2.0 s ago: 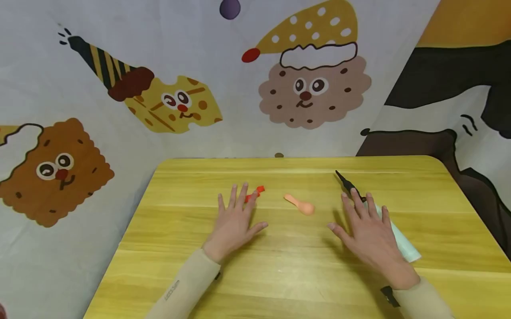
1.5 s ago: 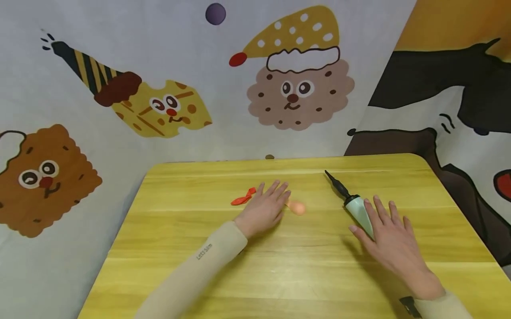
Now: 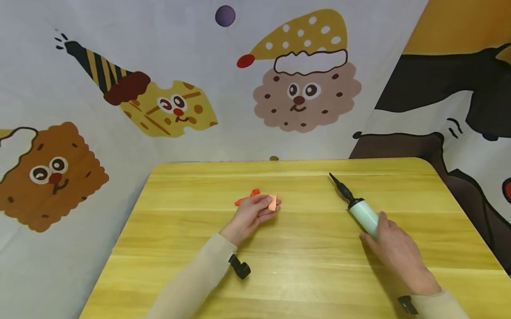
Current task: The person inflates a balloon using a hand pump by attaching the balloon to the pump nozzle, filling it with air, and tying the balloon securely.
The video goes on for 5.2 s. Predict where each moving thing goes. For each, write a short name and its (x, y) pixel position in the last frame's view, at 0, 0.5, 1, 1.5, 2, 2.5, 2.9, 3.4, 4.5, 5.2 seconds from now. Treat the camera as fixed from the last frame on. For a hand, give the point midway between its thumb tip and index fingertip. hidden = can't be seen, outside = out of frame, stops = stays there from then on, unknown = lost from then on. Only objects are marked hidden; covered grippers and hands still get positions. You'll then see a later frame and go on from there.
peach balloon: (273, 203) (259, 197) (256, 192) (258, 192) (257, 190) (258, 190) (251, 186) (248, 188) (248, 181) (246, 179)
mint green hand pump with black nozzle: (366, 217) (358, 215) (325, 238) (311, 238) (304, 237) (301, 237) (294, 236) (287, 237) stops
left hand: (274, 198) (259, 194) (254, 190) (257, 192) (260, 191) (263, 192) (261, 187) (260, 192) (260, 183) (256, 184)
right hand: (376, 226) (367, 223) (333, 242) (321, 244) (315, 241) (310, 240) (302, 239) (297, 240) (299, 237) (293, 240)

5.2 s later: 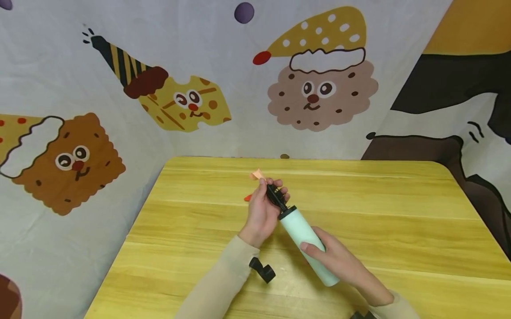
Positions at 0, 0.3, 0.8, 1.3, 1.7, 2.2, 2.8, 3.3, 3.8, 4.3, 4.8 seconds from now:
peach balloon: (258, 175) (246, 172) (244, 179) (226, 168) (216, 159) (231, 165) (213, 158) (222, 165) (214, 164) (221, 166) (199, 164)
mint green hand pump with black nozzle: (299, 230) (294, 230) (294, 232) (281, 229) (289, 241) (279, 227) (287, 243) (273, 225) (284, 242) (271, 223) (283, 243)
left hand: (268, 180) (259, 178) (259, 182) (248, 178) (234, 173) (251, 182) (229, 173) (240, 178) (233, 179) (241, 181) (222, 175)
right hand: (303, 237) (301, 238) (300, 244) (290, 243) (297, 253) (286, 241) (294, 256) (282, 239) (290, 252) (279, 235) (290, 253)

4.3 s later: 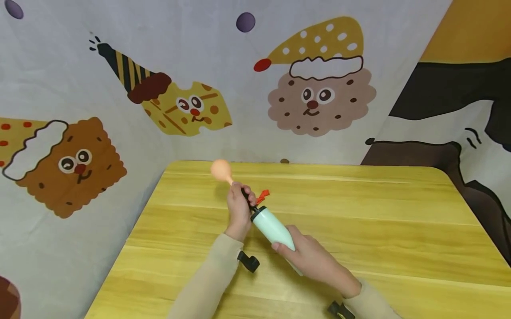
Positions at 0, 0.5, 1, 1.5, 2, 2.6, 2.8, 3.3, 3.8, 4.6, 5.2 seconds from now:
peach balloon: (221, 170) (200, 167) (222, 169) (208, 174) (218, 175) (208, 177) (222, 179) (193, 173) (215, 177) (196, 172) (198, 172)
mint green hand pump with black nozzle: (271, 227) (283, 247) (272, 227) (281, 244) (270, 234) (278, 245) (272, 235) (281, 246) (276, 239) (278, 244) (278, 245)
left hand: (241, 185) (223, 179) (244, 185) (229, 185) (237, 190) (229, 189) (242, 197) (215, 183) (239, 194) (219, 185) (218, 185)
right hand: (279, 239) (290, 257) (280, 240) (289, 254) (280, 246) (286, 256) (280, 247) (291, 256) (284, 251) (286, 258) (286, 259)

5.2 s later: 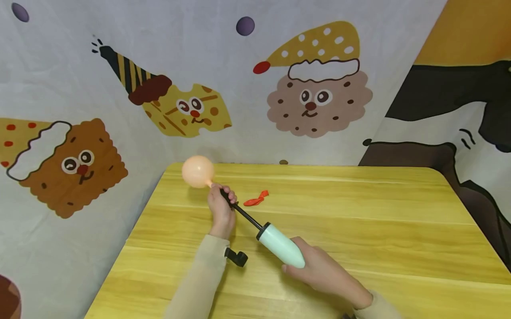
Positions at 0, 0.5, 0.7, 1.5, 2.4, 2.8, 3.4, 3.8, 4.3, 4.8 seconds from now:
peach balloon: (198, 172) (216, 174) (215, 175) (204, 172) (197, 172) (200, 177) (216, 178) (193, 176) (211, 178) (217, 181)
mint green hand pump with black nozzle: (277, 244) (269, 231) (269, 230) (279, 241) (277, 240) (278, 245) (267, 231) (276, 246) (272, 240) (267, 235)
left hand: (218, 185) (239, 191) (235, 189) (228, 186) (223, 185) (225, 189) (239, 193) (217, 188) (234, 194) (239, 197)
right hand: (285, 258) (275, 244) (276, 244) (286, 254) (285, 253) (284, 258) (273, 244) (283, 258) (278, 254) (274, 249)

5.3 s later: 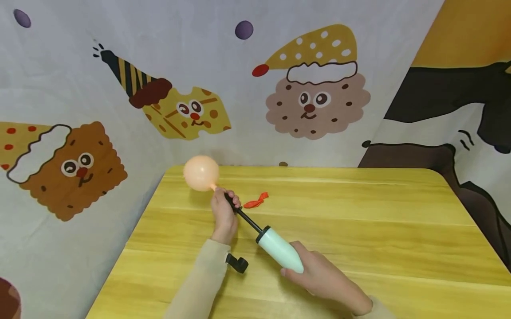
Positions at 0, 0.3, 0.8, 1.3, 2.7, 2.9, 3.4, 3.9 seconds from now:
peach balloon: (201, 174) (214, 177) (219, 180) (200, 175) (186, 175) (193, 179) (212, 182) (189, 178)
mint green hand pump with black nozzle: (277, 248) (271, 241) (270, 237) (279, 250) (284, 245) (276, 245) (269, 235) (276, 246)
left hand: (225, 190) (238, 196) (240, 196) (223, 190) (212, 187) (216, 190) (239, 198) (217, 190)
right hand: (284, 261) (277, 254) (277, 250) (285, 262) (292, 258) (284, 258) (274, 248) (283, 259)

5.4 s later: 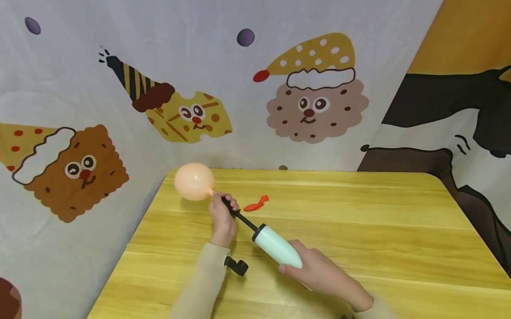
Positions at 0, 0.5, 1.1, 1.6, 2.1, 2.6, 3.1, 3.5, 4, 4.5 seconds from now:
peach balloon: (194, 182) (201, 185) (211, 187) (197, 183) (202, 184) (216, 189) (192, 183) (199, 186) (215, 189) (189, 183)
mint green hand pump with black nozzle: (274, 245) (275, 250) (265, 240) (277, 248) (272, 247) (268, 241) (279, 247) (274, 248) (268, 241) (277, 247)
left hand: (222, 193) (226, 198) (237, 202) (219, 194) (228, 199) (240, 205) (217, 194) (225, 199) (239, 205) (218, 194)
right hand: (282, 258) (281, 263) (273, 252) (285, 261) (279, 261) (274, 254) (287, 259) (281, 260) (274, 253) (285, 259)

